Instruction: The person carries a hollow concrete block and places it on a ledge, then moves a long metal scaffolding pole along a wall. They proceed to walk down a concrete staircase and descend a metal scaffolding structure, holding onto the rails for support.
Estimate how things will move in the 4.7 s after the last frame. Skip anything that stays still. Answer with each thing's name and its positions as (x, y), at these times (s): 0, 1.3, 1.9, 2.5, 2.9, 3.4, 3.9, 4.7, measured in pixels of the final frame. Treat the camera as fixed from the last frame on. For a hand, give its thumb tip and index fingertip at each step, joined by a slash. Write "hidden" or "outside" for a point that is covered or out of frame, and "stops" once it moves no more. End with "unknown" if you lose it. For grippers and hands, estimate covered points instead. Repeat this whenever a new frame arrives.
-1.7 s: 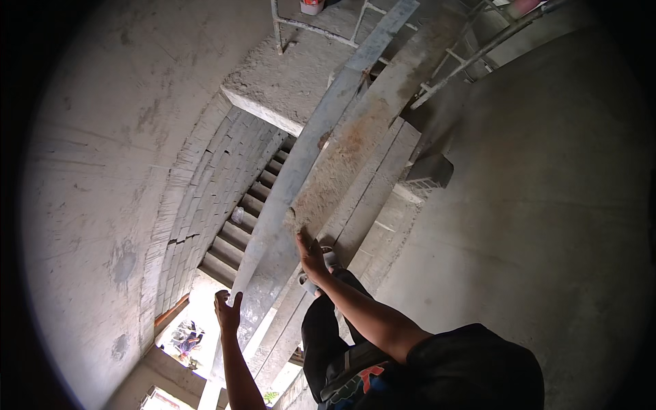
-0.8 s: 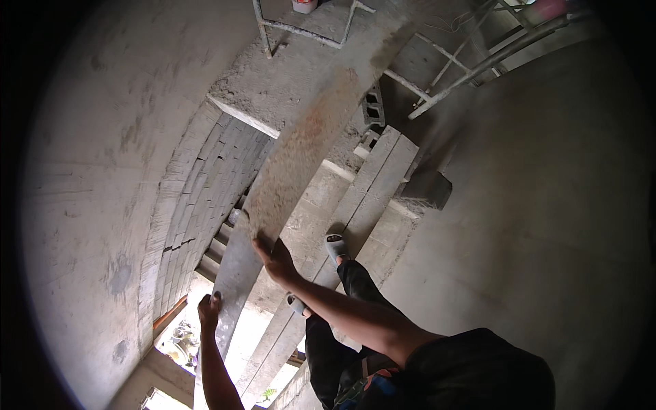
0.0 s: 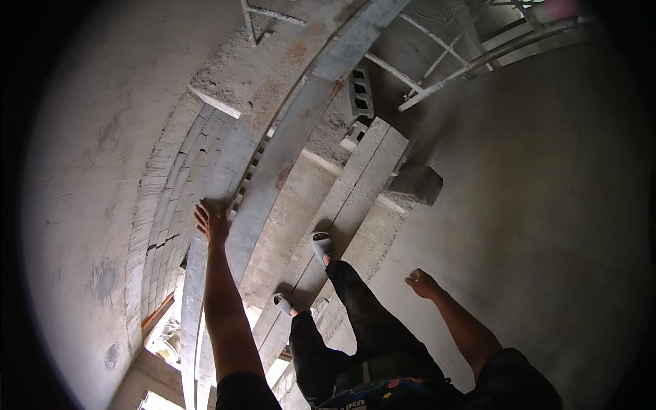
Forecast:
long cement-stained metal beam: (234, 159) (187, 307) stops
left hand: (223, 205)/(199, 200) (174, 317)/(160, 297) outside (338, 404)/(326, 378) outside outside outside (225, 378)/(218, 367)
right hand: (405, 278)/(412, 275) (137, 295)/(153, 256) (274, 221)/(296, 187) (399, 221)/(408, 209) (404, 385)/(406, 371) (409, 398)/(401, 391) (399, 364)/(399, 358) (476, 303)/(488, 286)

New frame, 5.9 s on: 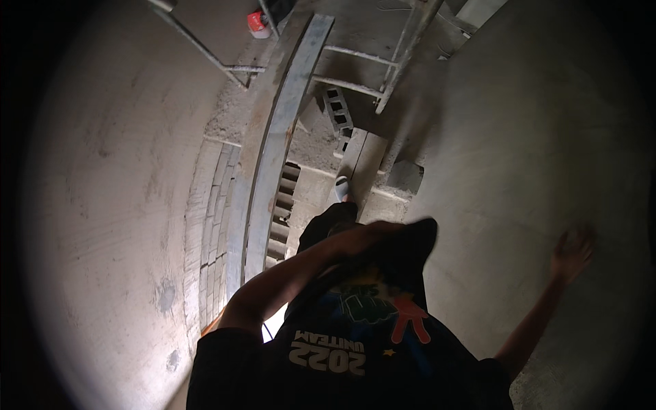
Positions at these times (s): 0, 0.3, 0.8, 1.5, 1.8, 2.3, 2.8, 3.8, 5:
left hand: (388, 240)/(399, 219) (413, 246)/(436, 226) (465, 52)/(551, 91) (469, 19)/(548, 80) (525, 31)/(561, 78) (426, 73)/(425, 70) (456, 86)/(448, 83) (461, 17)/(454, 13) outside
right hand: (570, 234)/(583, 225) (567, 239)/(581, 230) (571, 192)/(585, 188) (587, 128)/(594, 117) (581, 147)/(588, 138) (578, 145)/(587, 141) (516, 110)/(520, 106) (507, 20)/(504, 21) outside

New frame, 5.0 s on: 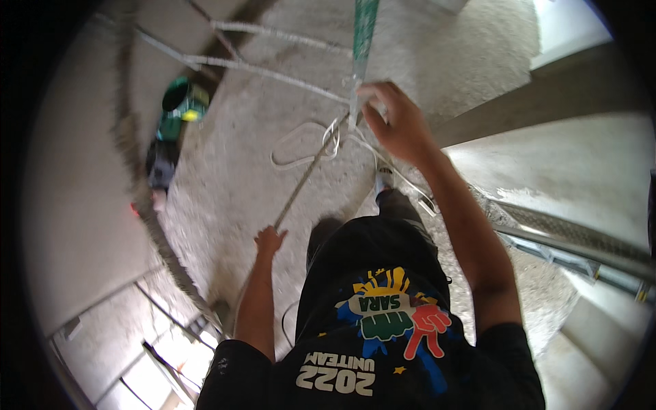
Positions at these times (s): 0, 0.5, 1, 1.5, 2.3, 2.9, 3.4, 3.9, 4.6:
left hand: (286, 231)/(271, 231) (272, 233)/(266, 237) (272, 228)/(263, 235) (279, 227)/(269, 234) (286, 228)/(284, 234) (129, 215)/(133, 219) (75, 266)/(74, 271) (133, 273)/(137, 275) (174, 326)/(182, 327)

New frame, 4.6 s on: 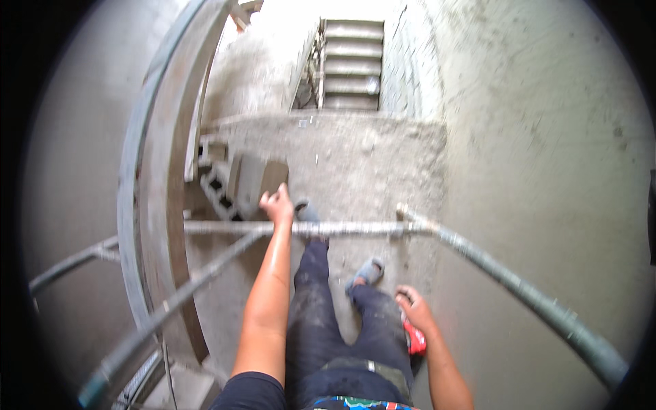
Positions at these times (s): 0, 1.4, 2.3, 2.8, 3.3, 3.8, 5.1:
long cement-stained metal beam: (174, 133) (174, 133) (174, 133) (174, 133) (174, 133) (174, 133) (228, 26)
hollow concrete block: (258, 182) (299, 148) (320, 157) (347, 157) (360, 151) stops
left hand: (285, 185)/(267, 193) (321, 146)/(309, 152) (293, 158)/(278, 158) (315, 158)/(305, 157) (327, 173)/(315, 164) (307, 191)/(294, 186) (187, 209)/(154, 212)
right hand: (400, 299)/(401, 291) (371, 181)/(372, 177) (352, 158)/(366, 160) (379, 161)/(390, 160) (393, 173)/(403, 171) (412, 198)/(413, 201) (182, 192)/(196, 200)

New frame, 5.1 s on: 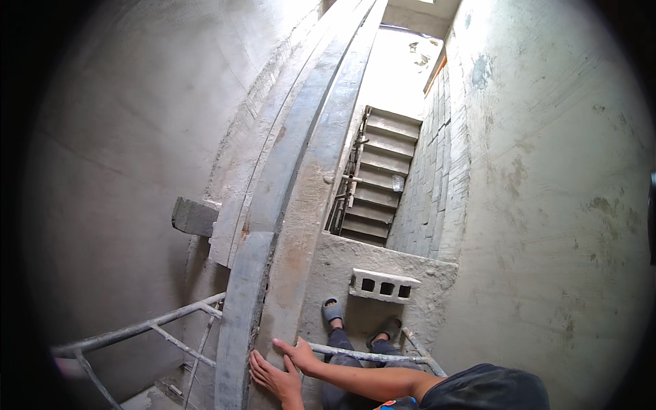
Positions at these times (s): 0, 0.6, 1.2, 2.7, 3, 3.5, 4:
long cement-stained metal beam: (316, 184) (316, 184) (370, 177) (383, 278) (375, 301) (360, 312) (367, 309)
left hand: (286, 358)/(254, 353) (303, 315)/(263, 307) (367, 281)/(335, 260) (374, 349)/(361, 345) (362, 371)/(355, 366) (349, 375)/(341, 369) (359, 381)/(341, 376)
right hand: (276, 340)/(278, 339) (293, 285)/(293, 286) (368, 239)/(360, 251) (390, 313)/(384, 320) (377, 340)/(376, 343) (355, 396)/(357, 396) (362, 391)/(352, 393)

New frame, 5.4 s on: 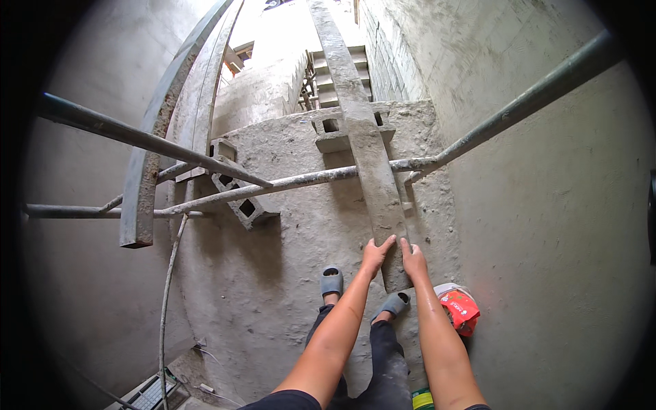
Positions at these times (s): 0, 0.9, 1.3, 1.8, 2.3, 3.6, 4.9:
long cement-stained metal beam: (356, 113) (338, 136) (364, 128) (368, 124) (364, 117) (411, 129) (373, 97)
left hand: (396, 235)/(383, 237) (381, 295)/(355, 293) (394, 279)/(375, 273) (400, 287)/(377, 286) (379, 278)/(366, 273) (425, 271)/(412, 276) (371, 266)/(393, 271)
right hand: (403, 239)/(414, 246) (382, 284)/(378, 295) (427, 276)/(429, 273) (402, 272)/(395, 285) (426, 276)/(430, 269) (442, 265)/(450, 269) (388, 294)/(413, 270)

